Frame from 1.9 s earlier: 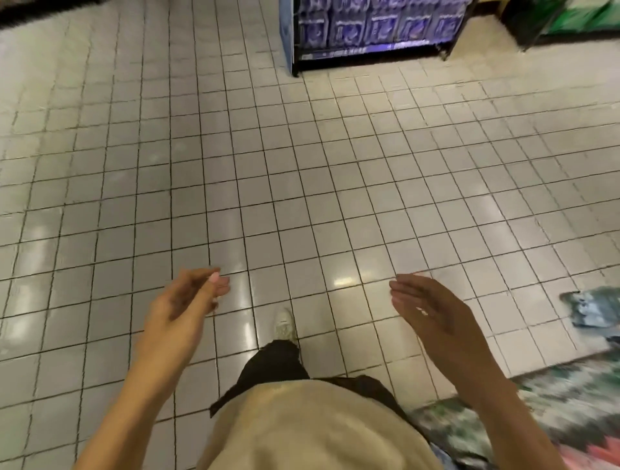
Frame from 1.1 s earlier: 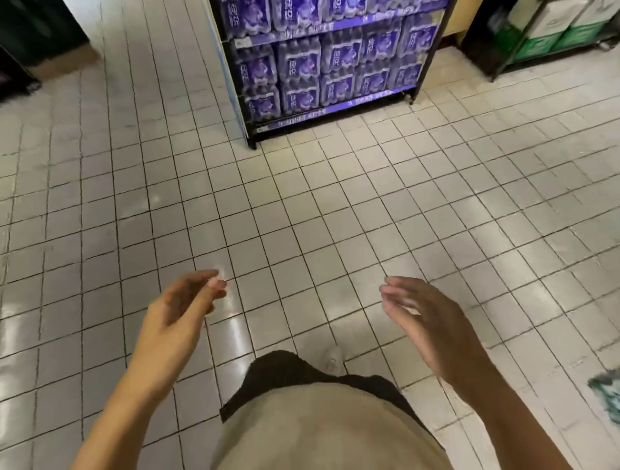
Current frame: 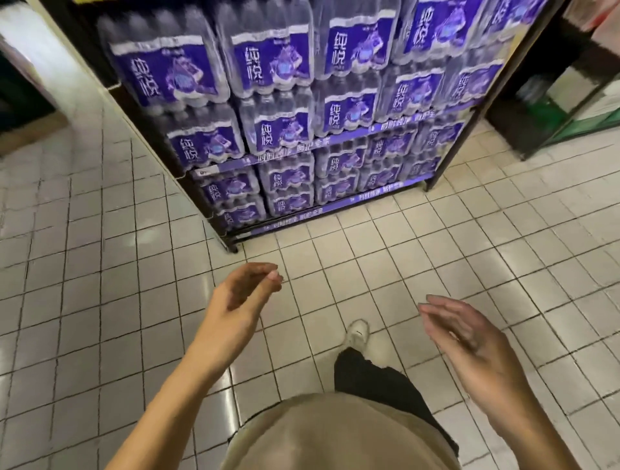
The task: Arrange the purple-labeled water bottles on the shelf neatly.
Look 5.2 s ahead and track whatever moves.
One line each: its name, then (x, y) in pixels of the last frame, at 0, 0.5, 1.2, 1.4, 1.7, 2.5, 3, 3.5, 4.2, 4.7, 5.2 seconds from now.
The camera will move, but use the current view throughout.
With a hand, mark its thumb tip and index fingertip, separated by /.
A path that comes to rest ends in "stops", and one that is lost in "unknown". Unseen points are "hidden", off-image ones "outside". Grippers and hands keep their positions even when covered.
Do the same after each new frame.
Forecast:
left hand: (279, 273)/(282, 270) (282, 142)/(284, 148) outside outside outside outside outside outside outside outside outside
right hand: (425, 322)/(423, 302) (395, 119)/(391, 105) outside outside outside outside outside outside outside outside outside

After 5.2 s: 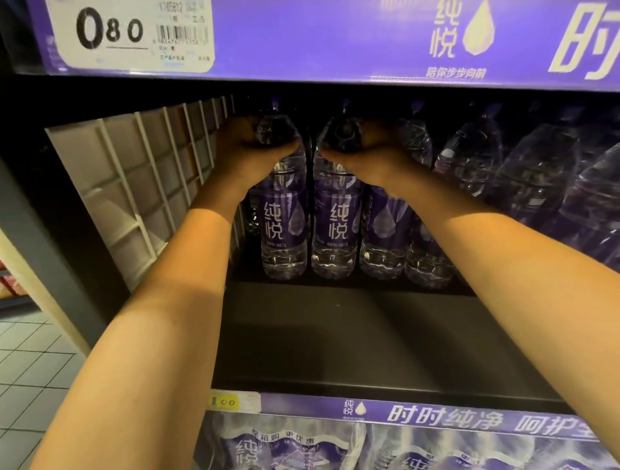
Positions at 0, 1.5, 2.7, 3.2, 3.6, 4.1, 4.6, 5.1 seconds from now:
purple-labeled water bottle: (392, 199) (397, 197) (402, 201) (401, 199) (403, 200) (406, 191) stops
purple-labeled water bottle: (523, 199) (523, 199) (523, 199) (523, 199) (523, 199) (523, 199) (523, 199) (524, 215)
purple-labeled water bottle: (591, 213) (591, 213) (591, 213) (591, 213) (591, 213) (591, 213) (591, 213) (589, 230)
left hand: (299, 141)/(287, 128) (447, 133)/(422, 100) (452, 142)/(421, 125) (450, 147)/(419, 122) (448, 147)/(420, 123) (461, 152)/(435, 124) (597, 161)/(567, 127) (586, 152)/(548, 143)
right hand: (323, 150)/(334, 128) (450, 133)/(479, 100) (456, 147)/(469, 119) (457, 152)/(470, 116) (460, 151)/(476, 111) (530, 149)/(562, 105) outside outside

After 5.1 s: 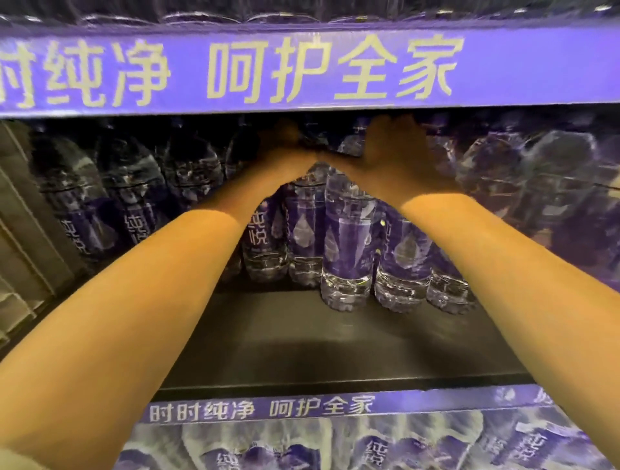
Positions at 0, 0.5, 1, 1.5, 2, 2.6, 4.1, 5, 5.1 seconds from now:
purple-labeled water bottle: (409, 225) (409, 225) (409, 225) (409, 225) (409, 225) (409, 225) (426, 222) (423, 224) (422, 225)
left hand: (332, 151)/(311, 144) (329, 145)/(316, 140) (332, 152)/(301, 150) (333, 156)/(305, 155) (331, 157)/(318, 145) (319, 146)/(299, 140) (476, 141)/(430, 161) (472, 135)/(434, 154) (472, 139)/(430, 168)
right hand: (317, 152)/(366, 139) (321, 158)/(357, 132) (324, 152)/(352, 108) (338, 154)/(361, 138) (335, 152)/(371, 155) (387, 157)/(411, 121) (474, 139)/(480, 140) (473, 131)/(491, 143) (479, 132)/(485, 135)

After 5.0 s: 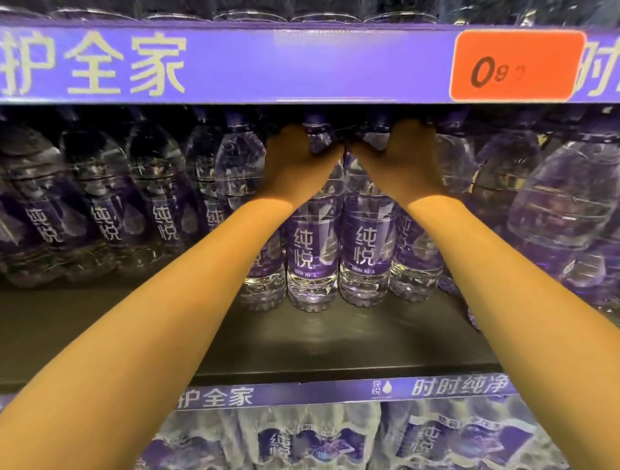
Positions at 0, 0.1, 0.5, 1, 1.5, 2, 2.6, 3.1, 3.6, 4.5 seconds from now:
large purple-labeled water bottle: (547, 223) (547, 223) (547, 223) (547, 223) (547, 223) (547, 223) (521, 240) (520, 241) (525, 243) (529, 242)
left hand: (344, 134)/(319, 153) (345, 138)/(316, 166) (343, 137)/(321, 147) (350, 134)/(308, 132) (385, 165)/(360, 132) (481, 142)/(444, 129) (483, 125)/(447, 124) (495, 137)/(458, 137) (494, 136)/(470, 142) (498, 130)/(460, 152)
right hand: (348, 131)/(377, 143) (353, 132)/(370, 135) (359, 136)/(369, 146) (356, 132)/(373, 127) (457, 164)/(466, 166) (608, 166)/outside (530, 156)/(570, 132) (523, 155)/(557, 125) (540, 166)/(574, 164) (544, 149)/(568, 119)

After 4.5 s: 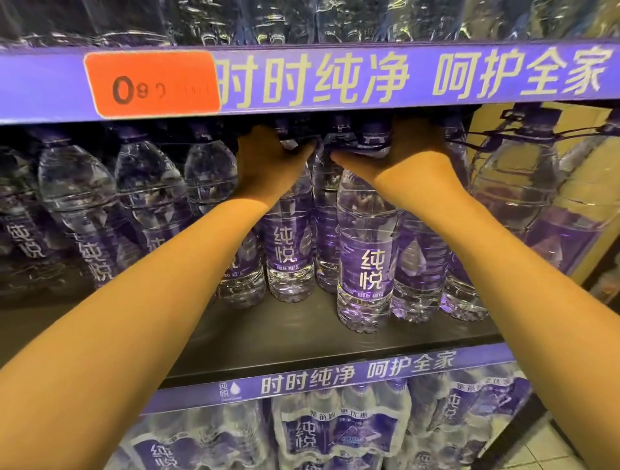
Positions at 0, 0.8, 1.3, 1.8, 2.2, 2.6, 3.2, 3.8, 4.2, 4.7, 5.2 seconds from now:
large purple-labeled water bottle: (368, 237) (364, 238) (380, 232) stops
large purple-labeled water bottle: (426, 233) (426, 233) (426, 233) (436, 227) (431, 230) (423, 229) (429, 231) (426, 230) (431, 230) (443, 229) (443, 229)
large purple-labeled water bottle: (496, 218) (496, 218) (496, 218) (502, 226) (485, 227) (484, 225) (481, 227) (491, 229) (486, 229) (481, 226) (481, 226)
left hand: (315, 133)/(296, 155) (316, 133)/(279, 119) (483, 152)/(456, 137) (477, 149)/(475, 157) (502, 151)/(459, 156) (487, 166)/(443, 153) (494, 155)/(439, 120) (477, 152)/(440, 109) (486, 151)/(449, 115) (569, 169)/(533, 143) (557, 164)/(533, 171)
right hand: (330, 151)/(369, 121) (341, 150)/(365, 127) (563, 133)/(560, 147) (515, 154)/(584, 161) (507, 140)/(530, 132) (513, 143)/(525, 125) (521, 149)/(536, 150) (537, 146)/(590, 152) (520, 143)/(549, 156) (611, 143)/outside (583, 151)/outside

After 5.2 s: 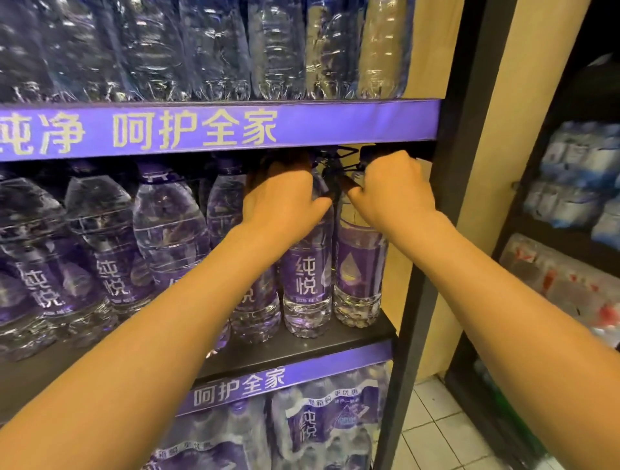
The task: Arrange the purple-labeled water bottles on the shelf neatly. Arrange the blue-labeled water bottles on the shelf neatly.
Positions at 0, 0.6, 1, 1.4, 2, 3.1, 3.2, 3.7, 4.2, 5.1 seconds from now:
blue-labeled water bottle: (332, 47) (332, 47) (332, 47) (332, 47) (332, 47) (332, 47) (332, 47) (332, 47) (332, 47) outside
blue-labeled water bottle: (386, 47) (386, 47) (386, 47) (386, 47) (386, 47) (386, 47) (386, 47) (386, 47) (386, 47) outside
left hand: (328, 194)/(297, 202) (322, 187)/(292, 183) (324, 184)/(301, 172) (325, 183)/(291, 154) (273, 187)/(251, 154) (193, 207)/(163, 185) (192, 210)/(162, 188) (157, 275)/(157, 255) (178, 33)/(189, 46) outside
right hand: (351, 183)/(373, 187) (343, 179)/(359, 179) (337, 179)/(357, 175) (338, 176)/(355, 176) (333, 212)/(357, 172) (206, 193)/(241, 172) (202, 192)/(235, 165) (280, 267)/(286, 227) (374, 85)/(373, 29) outside

